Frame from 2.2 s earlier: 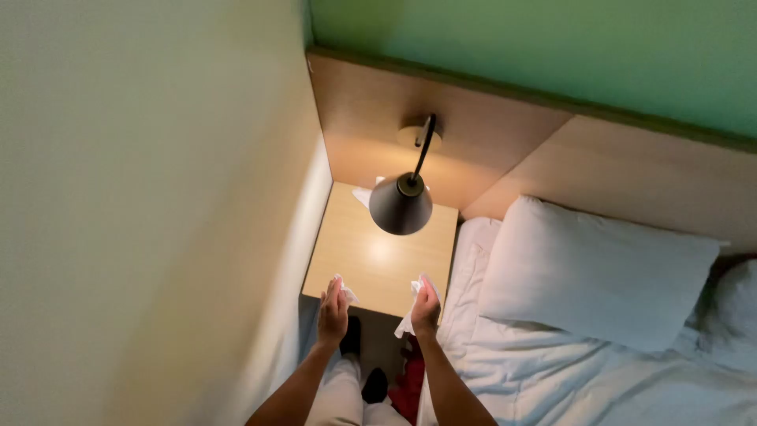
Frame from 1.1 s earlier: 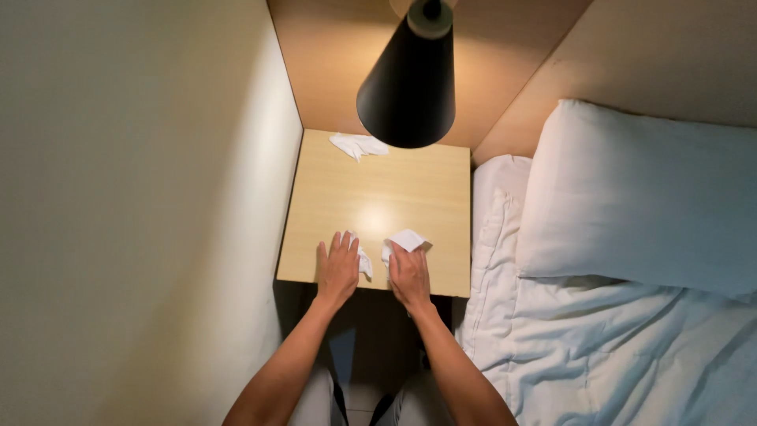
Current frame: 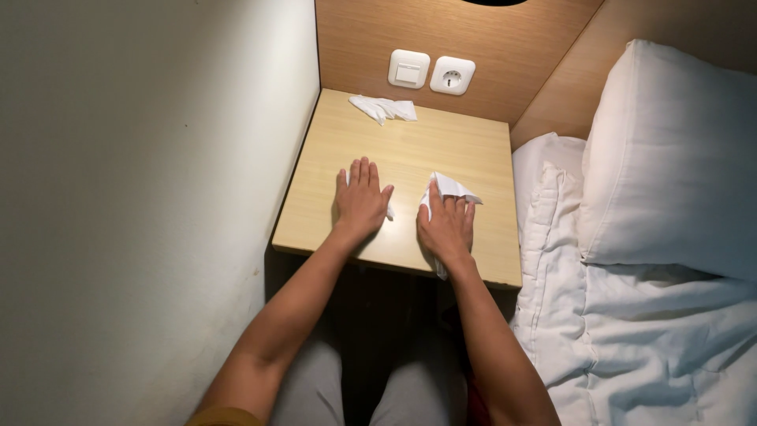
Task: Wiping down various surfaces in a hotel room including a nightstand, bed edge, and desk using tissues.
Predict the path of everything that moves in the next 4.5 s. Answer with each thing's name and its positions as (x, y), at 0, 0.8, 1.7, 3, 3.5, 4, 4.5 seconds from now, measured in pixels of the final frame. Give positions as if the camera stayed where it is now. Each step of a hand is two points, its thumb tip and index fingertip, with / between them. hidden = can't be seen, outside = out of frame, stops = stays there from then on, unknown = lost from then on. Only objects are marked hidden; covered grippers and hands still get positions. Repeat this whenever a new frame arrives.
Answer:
white tissue: (378, 204) (378, 167) (375, 188) (370, 211) (358, 200) (382, 202) (379, 160)
folded white tissue: (446, 193) (442, 150) (434, 140) (409, 179) (422, 189) (433, 192) (447, 151)
crumpled white tissue: (383, 109) (383, 109) (385, 148) (357, 173) (346, 182) (371, 182) (367, 145)
left hand: (390, 185)/(372, 161) (393, 131)/(378, 108) (387, 149)/(382, 152) (372, 185)/(375, 172) (362, 197)/(359, 174) (392, 203)/(389, 179) (383, 157)/(374, 134)
right hand: (423, 206)/(437, 180) (416, 161)/(429, 136) (412, 150)/(420, 131) (375, 197)/(393, 171) (398, 203)/(410, 179) (406, 209)/(419, 180) (423, 164)/(438, 141)

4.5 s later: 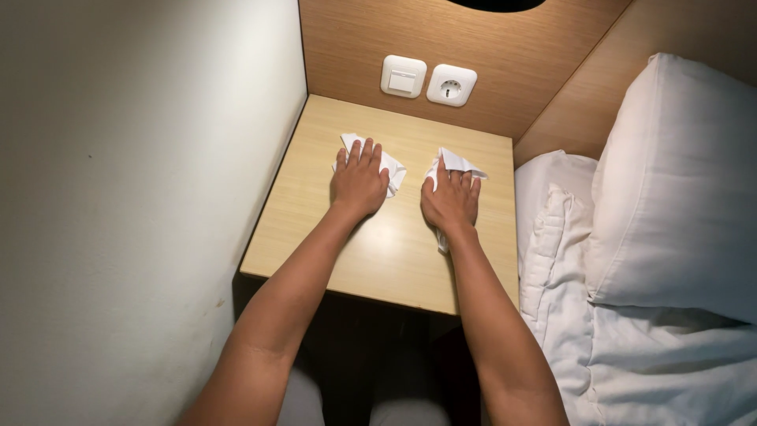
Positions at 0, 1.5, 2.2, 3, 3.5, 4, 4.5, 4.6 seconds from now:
white tissue: (381, 174) (366, 217) (326, 189) (394, 233) (398, 215) (345, 211) (334, 219) (333, 218)
folded white tissue: (455, 167) (425, 210) (453, 198) (452, 217) (478, 194) (477, 194) (401, 201) (389, 201)
crumpled white tissue: (369, 156) (354, 196) (312, 175) (385, 211) (390, 195) (333, 194) (321, 202) (320, 201)
left hand: (386, 171)/(376, 145) (369, 214)/(357, 184) (331, 187)/(312, 161) (401, 238)/(392, 204) (405, 217)/(397, 186) (348, 213)/(336, 182) (337, 221)/(324, 191) (336, 221)/(323, 190)
right hand: (429, 180)/(446, 155) (397, 230)/(410, 198) (429, 213)/(446, 188) (427, 231)/(444, 216) (452, 202)/(471, 190) (453, 207)/(471, 192) (381, 225)/(392, 196) (367, 227)/(376, 198)

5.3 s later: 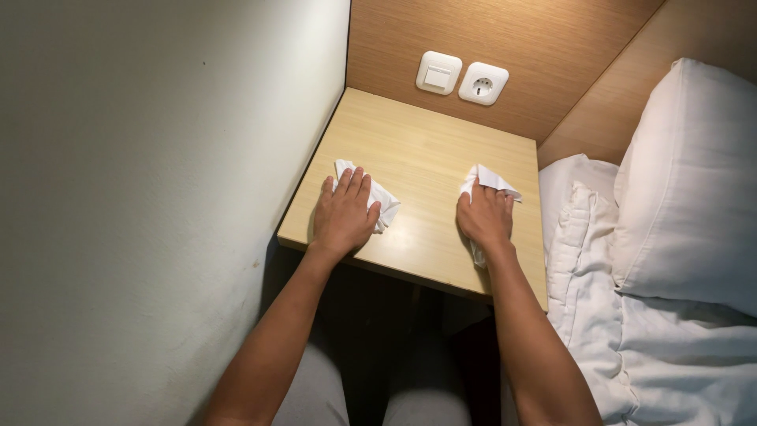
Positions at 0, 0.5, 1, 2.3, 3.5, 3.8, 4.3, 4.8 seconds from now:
white tissue: (373, 201) (373, 201) (375, 201) (370, 175) (399, 154) (419, 173) (422, 167) (394, 177)
folded white tissue: (488, 185) (421, 177) (493, 181) stops
crumpled white tissue: (361, 185) (362, 185) (364, 185) (361, 160) (389, 141) (413, 156) (417, 152) (386, 162)
left hand: (377, 203)/(364, 175) (377, 205)/(365, 175) (380, 204)/(367, 176) (375, 176)/(367, 151) (403, 155)/(392, 132) (423, 173)/(415, 149) (427, 171)/(424, 147) (397, 180)/(388, 156)
right hand: (466, 193)/(481, 178) (404, 196)/(408, 172) (473, 194)/(484, 172) stops

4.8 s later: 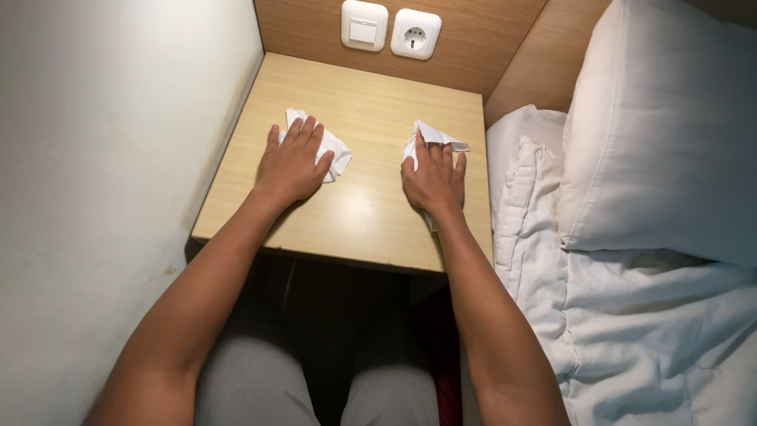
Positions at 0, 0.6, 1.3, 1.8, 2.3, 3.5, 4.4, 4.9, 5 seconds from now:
white tissue: (325, 150) (307, 167) (305, 166) (306, 164) (307, 164) (307, 166) (296, 142) (330, 179) (312, 168)
folded white tissue: (432, 140) (375, 151) (445, 145) (381, 146) (430, 144) (422, 144) (422, 146) (420, 148) (416, 150)
crumpled white tissue: (313, 134) (294, 151) (290, 150) (292, 148) (292, 148) (293, 151) (279, 129) (325, 160) (301, 150)
left hand: (328, 153)/(317, 127) (313, 169)/(300, 141) (311, 168)/(299, 142) (312, 167)/(300, 141) (312, 167)/(300, 141) (314, 167)/(301, 142) (301, 140)/(279, 117) (335, 186)/(338, 155) (320, 177)/(318, 147)
right hand: (410, 160)/(423, 132) (358, 175)/(362, 146) (424, 160)/(434, 135) (365, 171)/(370, 141) (410, 161)/(420, 137) (400, 163)/(414, 139) (400, 166)/(413, 140) (398, 168)/(411, 142) (396, 172)/(406, 143)

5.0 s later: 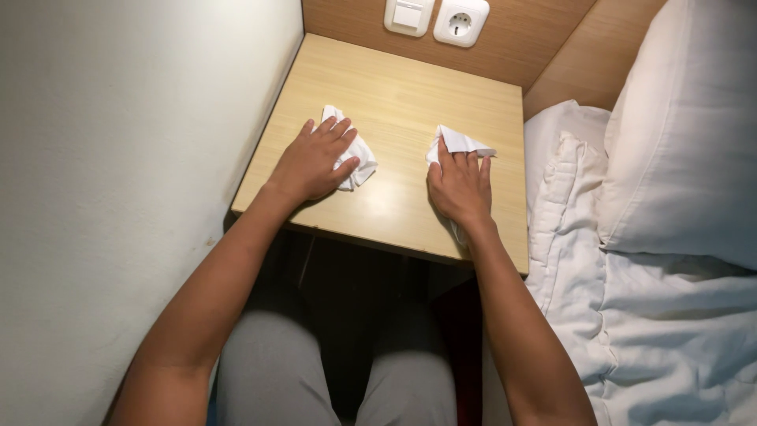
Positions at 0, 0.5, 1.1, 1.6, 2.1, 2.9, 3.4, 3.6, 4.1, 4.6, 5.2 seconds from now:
white tissue: (351, 155) (350, 156) (369, 191) (336, 153) (373, 165) (386, 176) (374, 135) (364, 156) (359, 169) (361, 148) (395, 180)
folded white tissue: (458, 144) (415, 154) (424, 136) (478, 135) (465, 150) (472, 124) (433, 151) (436, 136) (437, 131) (431, 142) (459, 131)
crumpled white tissue: (343, 136) (339, 139) (366, 171) (322, 135) (363, 146) (377, 154) (361, 119) (351, 137) (346, 149) (346, 130) (384, 158)
left hand: (360, 165)/(359, 134) (354, 163)/(350, 133) (376, 197)/(379, 164) (341, 156)/(330, 126) (378, 169)/(376, 138) (393, 181)/(390, 149) (378, 139)/(368, 111) (369, 159)/(358, 127) (367, 170)/(355, 138) (368, 151)/(355, 120) (402, 183)/(397, 150)
right hand: (435, 165)/(447, 136) (405, 181)/(401, 150) (410, 163)/(412, 134) (458, 156)/(468, 128) (446, 171)/(452, 142) (450, 140)/(462, 116) (413, 174)/(420, 144) (414, 158)/(422, 129) (415, 152)/(427, 124) (406, 168)/(418, 136) (436, 149)/(450, 124)

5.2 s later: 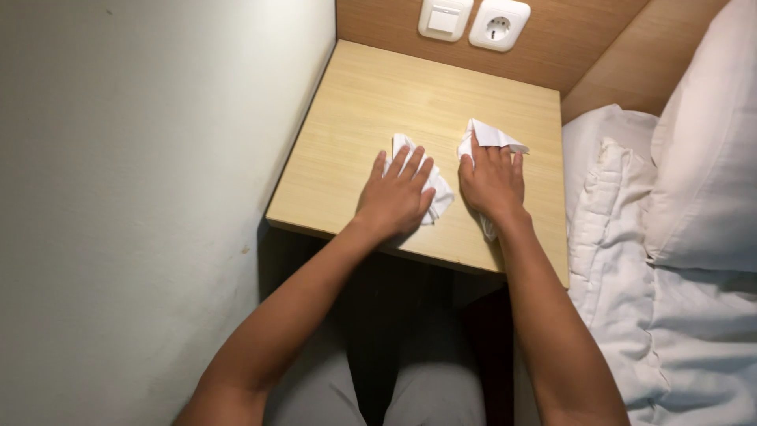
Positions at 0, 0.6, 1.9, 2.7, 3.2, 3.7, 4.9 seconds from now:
white tissue: (425, 187) (442, 161) (393, 172) (448, 153) (414, 111) (419, 113) (409, 204)
folded white tissue: (490, 138) (504, 151) (452, 117) (513, 141) (517, 137) (516, 139) (500, 142)
crumpled white tissue: (414, 166) (433, 140) (380, 152) (439, 135) (402, 95) (411, 98) (395, 184)
left hand: (432, 191)/(427, 158) (448, 165)/(443, 135) (398, 175)/(388, 143) (455, 155)/(450, 128) (418, 112)/(406, 88) (425, 111)/(417, 91) (416, 205)/(399, 171)
right hand: (466, 156)/(480, 131) (476, 169)/(491, 141) (434, 137)/(439, 112) (491, 157)/(502, 138) (492, 155)/(505, 132) (493, 155)/(507, 131) (476, 158)/(486, 131)

